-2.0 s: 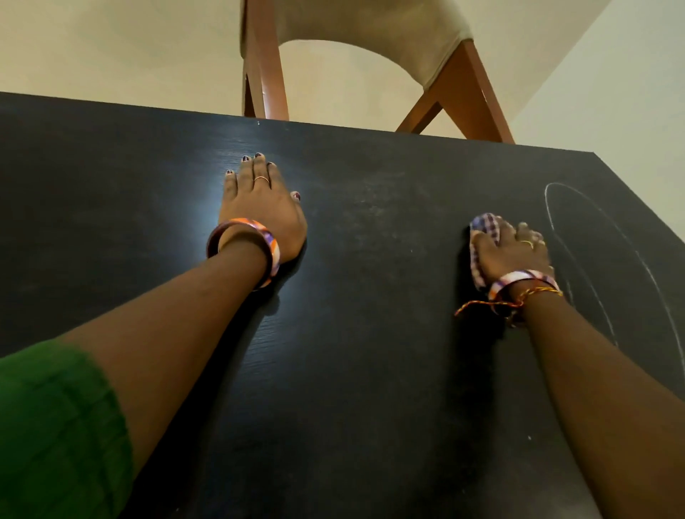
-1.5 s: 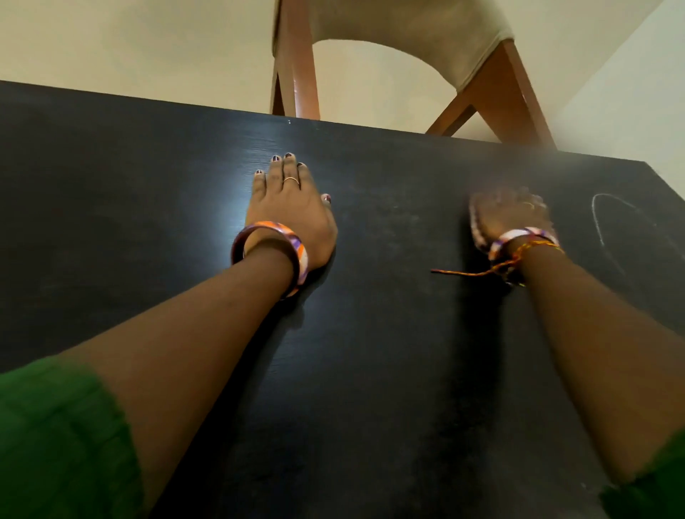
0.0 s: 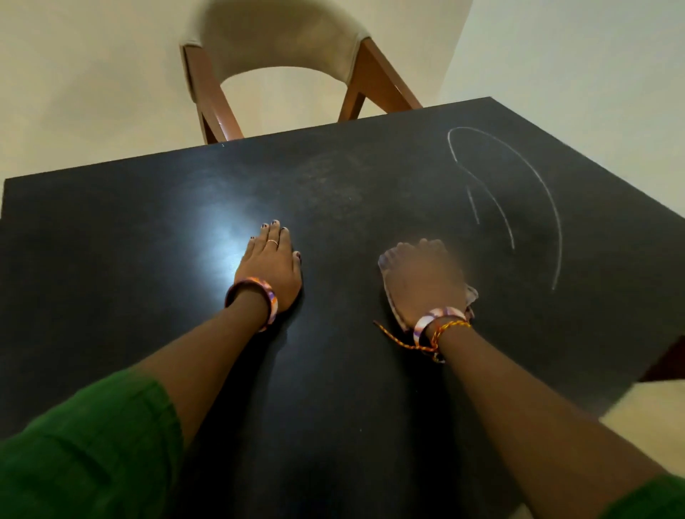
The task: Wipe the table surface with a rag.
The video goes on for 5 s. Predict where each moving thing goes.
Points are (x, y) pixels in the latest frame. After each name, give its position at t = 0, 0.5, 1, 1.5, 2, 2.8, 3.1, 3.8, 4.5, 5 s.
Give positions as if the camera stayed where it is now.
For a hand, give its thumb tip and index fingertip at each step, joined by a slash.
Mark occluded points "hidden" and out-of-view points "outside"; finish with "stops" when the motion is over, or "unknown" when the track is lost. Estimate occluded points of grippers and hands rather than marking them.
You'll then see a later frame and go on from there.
checkered cloth rag: (412, 280) outside outside outside outside outside outside outside outside (659, 221)
left hand: (294, 250)/(282, 226) outside/(337, 474) outside outside outside outside outside outside outside (680, 299)/(651, 309)
right hand: (391, 268)/(406, 238) outside/(424, 478) outside outside outside outside outside outside outside (673, 224)/(634, 214)

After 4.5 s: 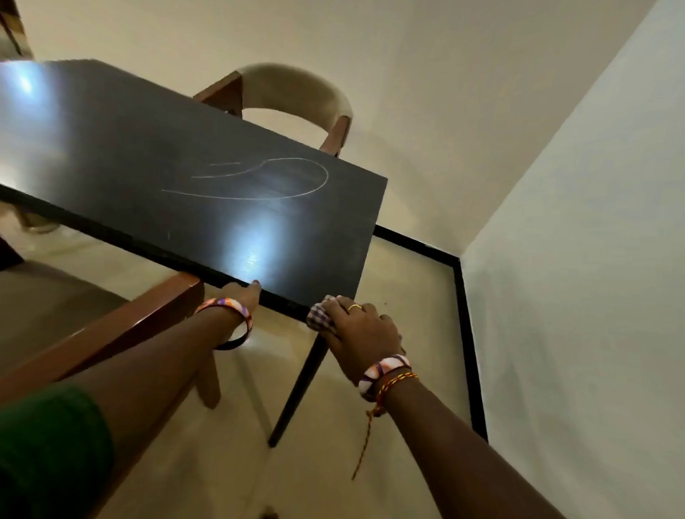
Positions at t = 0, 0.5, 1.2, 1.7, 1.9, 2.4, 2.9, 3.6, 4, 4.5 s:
checkered cloth rag: (324, 317) (330, 259) (338, 236) (311, 240) (326, 212) (350, 221) (339, 258) (332, 249) (340, 245) (340, 225)
left hand: (254, 279)/(241, 296) (236, 277)/(235, 291) (236, 274)/(235, 294) (233, 274)/(232, 295) (234, 274)/(237, 296) (237, 270)/(234, 293) (239, 271)/(237, 292) (236, 272)/(237, 292) (231, 274)/(236, 294) (229, 273)/(226, 294)
right hand: (320, 318)/(323, 286) (322, 256)/(314, 240) (332, 229)/(319, 216) (312, 244)/(284, 230) (319, 208)/(314, 196) (340, 217)/(332, 204) (339, 266)/(310, 250) (338, 248)/(315, 233) (336, 253)/(314, 237) (329, 222)/(322, 207)

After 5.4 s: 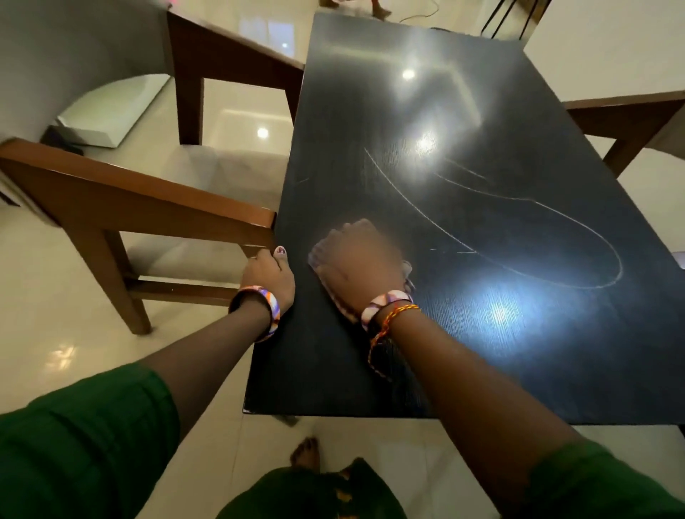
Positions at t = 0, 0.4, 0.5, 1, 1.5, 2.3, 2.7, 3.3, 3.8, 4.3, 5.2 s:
checkered cloth rag: (348, 263) (461, 253) (395, 250) (452, 251) (453, 249) (443, 226) (395, 208) (403, 214) (456, 168) (465, 163) (356, 141)
left hand: (279, 248)/(268, 253) (315, 254)/(308, 228) (315, 256)/(311, 227) (323, 253)/(318, 231) (321, 244)/(313, 237) (313, 235)/(318, 230) (307, 239)/(308, 240) (330, 238)/(328, 232) (356, 201)/(347, 186) (357, 199)/(342, 184) (280, 193)/(264, 200)
right hand: (333, 259)/(340, 227) (433, 244)/(454, 220) (378, 249)/(390, 214) (424, 241)/(444, 214) (432, 243)/(458, 216) (424, 216)/(449, 194) (380, 208)/(399, 181) (392, 214)/(397, 182) (436, 164)/(444, 145) (453, 161)/(465, 145) (337, 145)/(341, 124)

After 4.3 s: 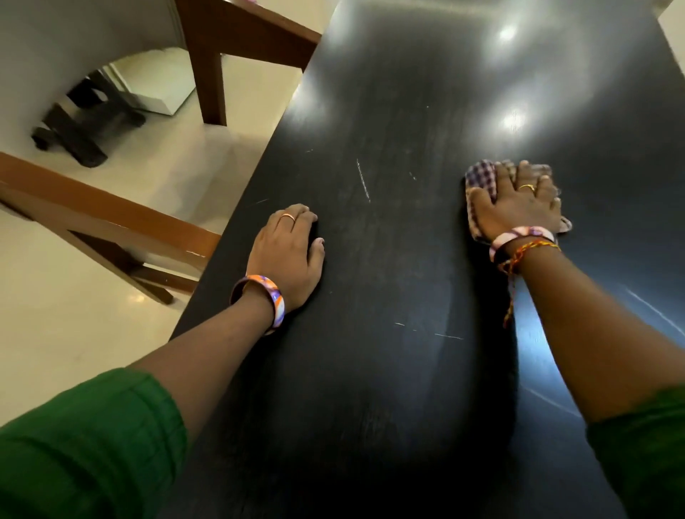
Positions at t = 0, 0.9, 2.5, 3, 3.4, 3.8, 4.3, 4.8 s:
checkered cloth rag: (496, 193) (347, 151) (374, 131) (529, 296) (347, 376) outside outside outside
left hand: (319, 236)/(308, 212) (227, 218)/(217, 220) (280, 215)/(282, 181) (277, 249)/(280, 216) (260, 379)/(270, 326) (240, 466)/(249, 395) (316, 480)/(311, 408) (509, 472)/(493, 405)
right hand: (476, 189)/(502, 165) (317, 156)/(333, 126) (326, 142)/(339, 114) (501, 272)/(540, 246) (320, 381)/(354, 330) outside outside outside

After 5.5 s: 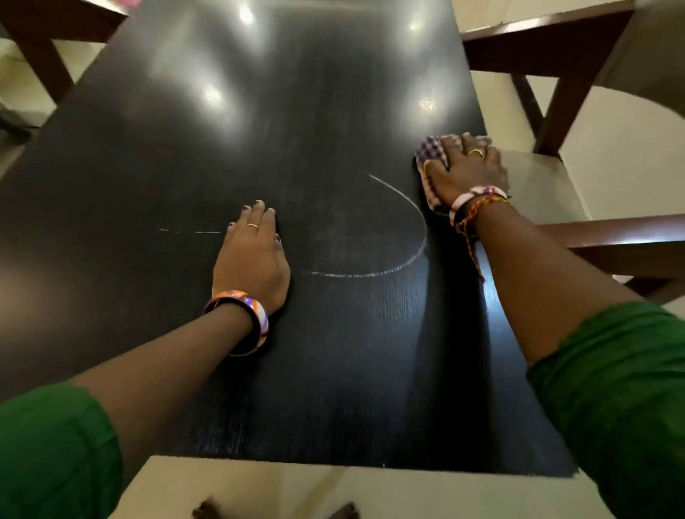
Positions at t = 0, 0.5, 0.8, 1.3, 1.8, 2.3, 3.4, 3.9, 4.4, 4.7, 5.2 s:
checkered cloth rag: (442, 164) (427, 198) (335, 200) (385, 223) (449, 281) (319, 313) (137, 197) (313, 109) (435, 48) (454, 113) (487, 311)
left hand: (270, 236)/(265, 203) (267, 237)/(262, 203) (266, 237)/(261, 200) (265, 240)/(264, 205) (240, 290)/(238, 247) (56, 287)/(45, 245) (75, 237)/(53, 200) (213, 115)/(193, 90) (350, 102)/(339, 76) (358, 120)/(349, 94) (329, 291)/(341, 240)
right hand: (427, 159)/(441, 135) (410, 196)/(423, 163) (321, 208)/(328, 170) (364, 220)/(385, 188) (411, 269)/(445, 239) (298, 308)/(336, 267) (107, 191)/(122, 155) unknown

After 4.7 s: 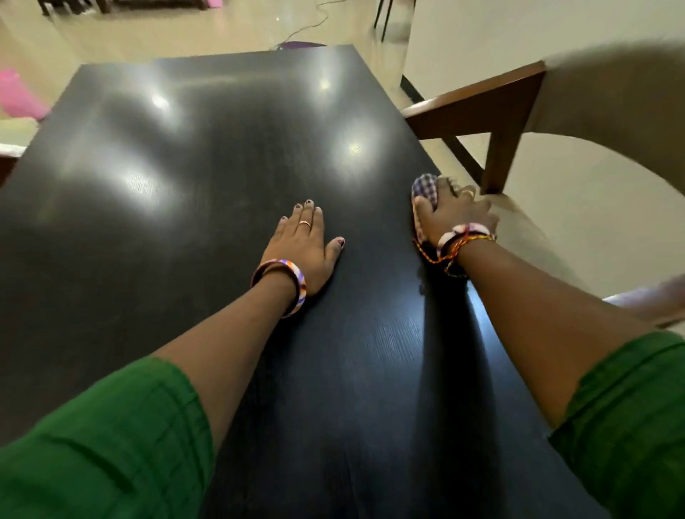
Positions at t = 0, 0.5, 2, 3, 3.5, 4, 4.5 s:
checkered cloth rag: (431, 201) (583, 466) outside outside (146, 380) outside outside
left hand: (336, 236)/(314, 205) outside/(377, 427) outside outside (1, 455)/(16, 398) outside outside
right hand: (420, 195)/(444, 176) (576, 478)/(618, 433) unknown

